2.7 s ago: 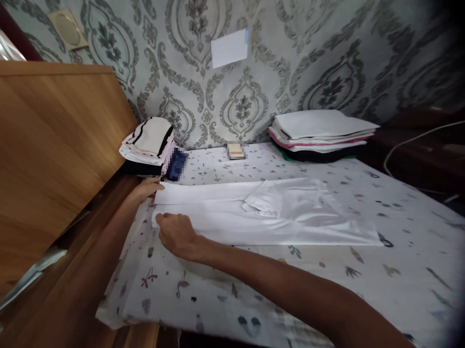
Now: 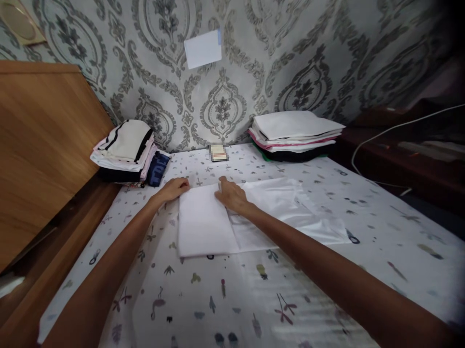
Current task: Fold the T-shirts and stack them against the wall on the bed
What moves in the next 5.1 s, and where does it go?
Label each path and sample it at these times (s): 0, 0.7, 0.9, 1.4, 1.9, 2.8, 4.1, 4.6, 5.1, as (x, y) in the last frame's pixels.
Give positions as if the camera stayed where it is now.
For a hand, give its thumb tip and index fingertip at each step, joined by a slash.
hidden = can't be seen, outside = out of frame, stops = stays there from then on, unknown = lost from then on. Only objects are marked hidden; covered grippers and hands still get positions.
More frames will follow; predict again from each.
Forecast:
plain white T-shirt: (254, 217) (258, 214) (258, 214) (258, 214) (258, 214) (256, 217) (257, 215) (254, 215) (277, 215)
left hand: (189, 188)/(188, 191) (194, 214)/(189, 198) (185, 198)/(183, 189) (188, 248)/(191, 226) (175, 270)/(191, 256) (167, 274)/(183, 254) (199, 207)/(196, 192) (195, 206)/(190, 200) (290, 197)/(278, 182)
right hand: (219, 192)/(220, 182) (204, 196)/(202, 190) (204, 197)/(202, 190) (203, 197)/(202, 192) (191, 230)/(190, 222) (209, 240)/(197, 238) (208, 227)/(211, 201) (216, 200)/(215, 190) unknown

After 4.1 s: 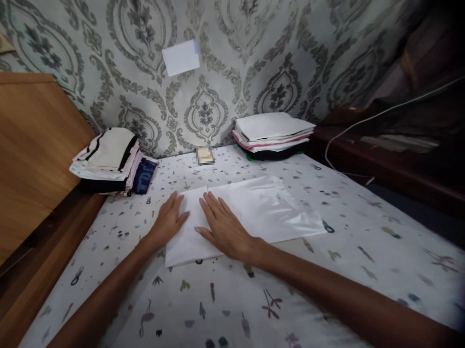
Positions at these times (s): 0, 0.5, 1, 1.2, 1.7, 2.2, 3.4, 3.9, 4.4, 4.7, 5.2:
plain white T-shirt: (241, 215) (238, 215) (260, 213) (266, 212) (275, 209) (272, 210) (272, 210) (267, 211) (268, 210) (269, 212) (276, 212)
left hand: (186, 212)/(183, 197) (180, 212)/(177, 206) (269, 195)/(259, 181) (288, 194)/(274, 180) (307, 194)/(289, 181) (311, 204)/(296, 192) (243, 200)/(244, 201) (248, 248)/(259, 240) (244, 253)/(249, 247) (244, 259)/(248, 252) (268, 256)/(263, 230)
right hand: (195, 231)/(197, 205) (201, 204)/(201, 193) unknown

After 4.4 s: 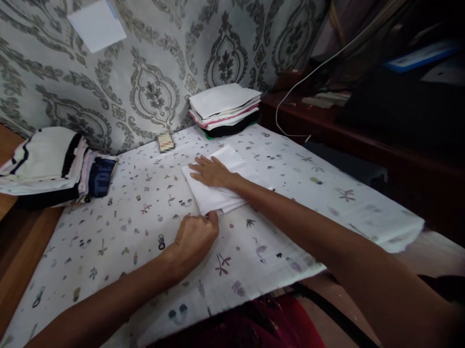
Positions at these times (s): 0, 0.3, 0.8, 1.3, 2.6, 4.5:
plain white T-shirt: (218, 184) (219, 185) (220, 184) (220, 184) (225, 176) (224, 92)
left hand: (199, 227)/(206, 221) (199, 233)/(206, 225) (214, 225)/(212, 202) (215, 204)/(217, 188) (218, 155)/(213, 156) (206, 106)/(201, 102)

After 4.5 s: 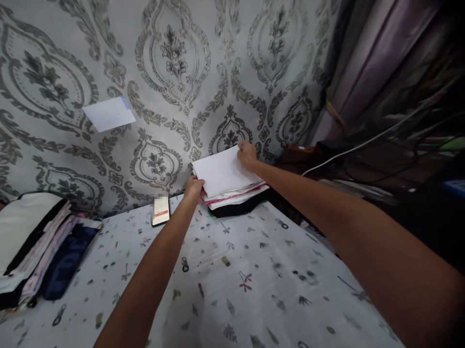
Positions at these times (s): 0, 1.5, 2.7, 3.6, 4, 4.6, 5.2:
cream top with black stripes: (25, 230) (16, 228) (156, 307) (159, 307) (122, 235) (157, 306) (167, 293)
left hand: (206, 181)/(201, 174) outside (73, 339)/(86, 311) (88, 333)/(85, 332) outside outside (89, 273)/(84, 274)
right hand: (232, 150)/(235, 146) (227, 271)/(225, 263) outside/(155, 319) (150, 293)/(149, 298) (157, 318)/(176, 286) outside/(207, 333) outside

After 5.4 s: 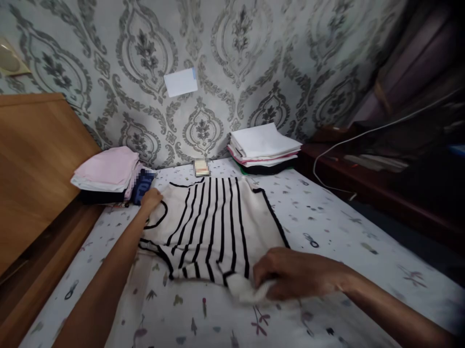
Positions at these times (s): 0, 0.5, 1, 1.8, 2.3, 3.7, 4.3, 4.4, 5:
cream top with black stripes: (212, 228) (214, 243) (214, 238) (215, 238) (215, 236) (215, 238) (207, 240) (207, 241) (213, 243)
left hand: (161, 197)/(159, 197) (167, 188)/(164, 191) (164, 181)/(163, 183) (205, 171)/(207, 171) (208, 172)/(209, 171) (168, 291)/(175, 296) (132, 243)/(131, 235) (126, 245)/(127, 238) (134, 287)/(150, 269)
right hand: (268, 294)/(258, 294) (255, 189)/(251, 184) (262, 177)/(262, 178) (268, 181)/(266, 173) (269, 180)/(266, 173) (259, 317)/(268, 346) outside/(273, 337) outside outside/(291, 344)

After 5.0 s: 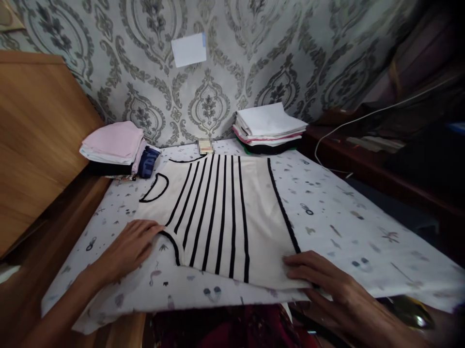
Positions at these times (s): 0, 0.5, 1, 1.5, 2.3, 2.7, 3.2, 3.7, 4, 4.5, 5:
cream top with black stripes: (218, 211) (217, 203) (220, 186) (219, 186) (219, 193) (218, 202) (220, 204) (217, 207) (219, 205) (219, 215) (221, 213)
left hand: (149, 241)/(162, 229) (143, 212)/(144, 212) (154, 193)/(152, 191) (150, 192)/(146, 189) (142, 200)/(135, 203) (146, 212)/(141, 209) (164, 209)/(167, 196) (174, 175)/(176, 171) (166, 178)/(169, 177) (164, 189)/(171, 184) (183, 180)/(191, 180)
right hand: (302, 284)/(284, 279) (291, 227)/(285, 229) (284, 193)/(284, 201) (276, 206)/(283, 195) (284, 209)/(297, 217) (287, 219)/(286, 212) (276, 205)/(267, 194) (263, 167)/(260, 165) (267, 166)/(264, 166) (281, 198)/(272, 196) (273, 183)/(267, 178)

